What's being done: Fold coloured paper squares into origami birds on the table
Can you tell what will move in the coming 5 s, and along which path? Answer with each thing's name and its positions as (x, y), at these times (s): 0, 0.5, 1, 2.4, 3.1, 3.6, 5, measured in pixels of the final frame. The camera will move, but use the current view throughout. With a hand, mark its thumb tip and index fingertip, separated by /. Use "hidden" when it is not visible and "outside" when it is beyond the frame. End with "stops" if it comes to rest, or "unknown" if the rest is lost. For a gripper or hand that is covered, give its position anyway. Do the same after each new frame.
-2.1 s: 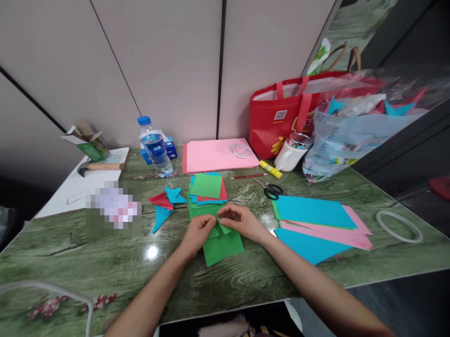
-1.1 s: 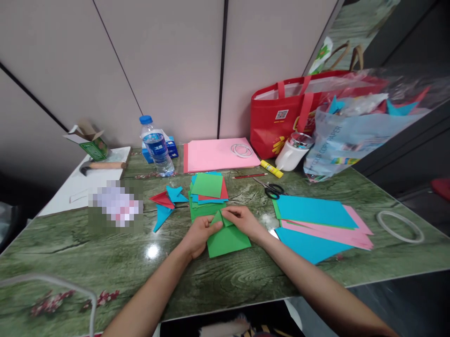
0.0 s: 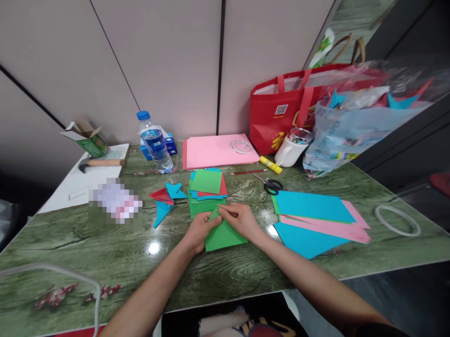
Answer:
left hand: (227, 219)/(227, 220) (226, 219)/(225, 221) (227, 224)/(224, 230) (229, 222)/(226, 225) (223, 216)/(220, 218) (217, 212)/(213, 216) (218, 210)/(213, 217)
right hand: (220, 210)/(215, 208) (220, 210)/(217, 214) (221, 210)/(223, 218) (221, 209)/(227, 216) (222, 211)/(225, 216) (230, 212)/(231, 216) (231, 208)/(231, 212)

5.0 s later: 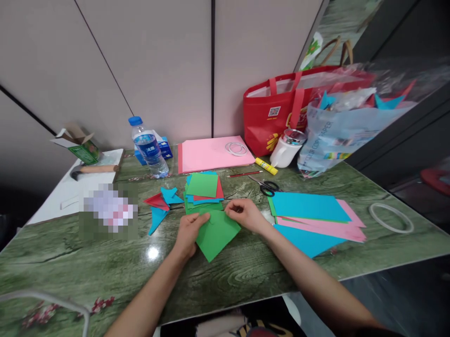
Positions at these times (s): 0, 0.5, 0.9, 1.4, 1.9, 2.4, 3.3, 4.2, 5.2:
green origami paper: (215, 233) (216, 227) (219, 216) (224, 231) (223, 229) (221, 222) stops
left hand: (214, 215)/(210, 223) (214, 217)/(213, 218) (212, 220)/(218, 218) (219, 250)/(221, 246) (216, 246)/(217, 240) (210, 244)/(216, 239) (211, 259)/(219, 244) stops
right hand: (227, 212)/(227, 216) (222, 213)/(222, 210) (234, 214)/(228, 216) (232, 254)/(230, 254) (229, 243)/(229, 245) (227, 232)/(230, 232) (226, 230)/(226, 229) stops

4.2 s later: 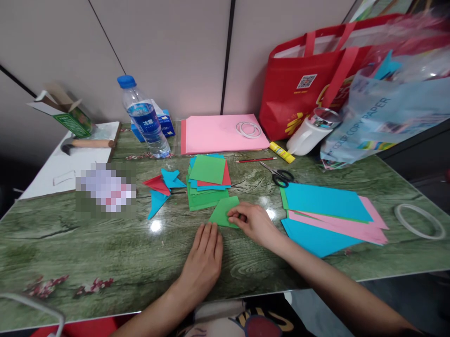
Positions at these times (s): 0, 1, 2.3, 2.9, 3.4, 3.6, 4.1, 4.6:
left hand: (214, 250)/(220, 235) (215, 251)/(222, 236) (209, 221)/(209, 224) (222, 245)/(228, 231) (217, 249)/(227, 235) stops

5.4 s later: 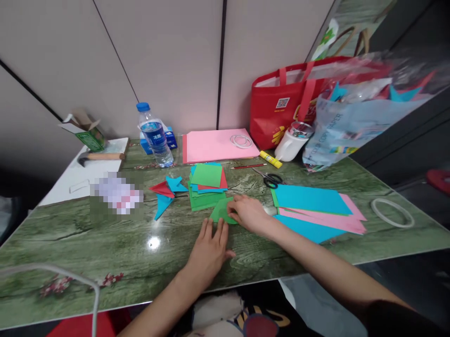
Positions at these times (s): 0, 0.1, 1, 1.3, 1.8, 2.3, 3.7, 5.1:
green origami paper: (222, 212) (219, 212) (227, 219) (221, 212) (236, 229) (235, 232) stops
left hand: (232, 252)/(227, 225) (232, 254)/(229, 225) (236, 259)/(241, 230) (237, 263)/(243, 233) (225, 253)/(229, 229) (228, 247)/(231, 227) (224, 246)/(229, 227) (224, 245)/(230, 228)
right hand: (230, 215)/(231, 215) (227, 218)/(227, 218) (226, 218)/(225, 220) (230, 223)/(231, 223) (231, 217)/(227, 211) (233, 218)/(225, 214) (240, 232)/(227, 223) (240, 232)/(225, 224)

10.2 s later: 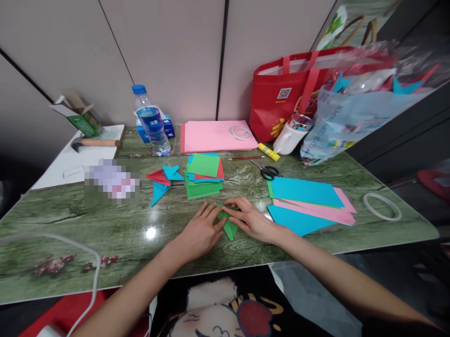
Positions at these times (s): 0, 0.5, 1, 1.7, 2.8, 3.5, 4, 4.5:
green origami paper: (229, 225) (231, 221) (226, 222) (210, 208) (214, 224) (216, 221) (221, 224) (218, 216)
left hand: (222, 232)/(228, 220) (224, 235)/(226, 222) (216, 220)/(224, 207) (220, 201)/(209, 211) (226, 209)/(209, 221) (225, 205)/(207, 217) (228, 207)/(217, 221) (225, 205)/(218, 214)
right hand: (232, 220)/(220, 211) (243, 224)/(241, 221) (228, 213)/(224, 205) (218, 189)/(218, 191) (217, 195)/(218, 202) (216, 196)/(222, 201) (216, 191)/(221, 200) (218, 191)/(223, 199)

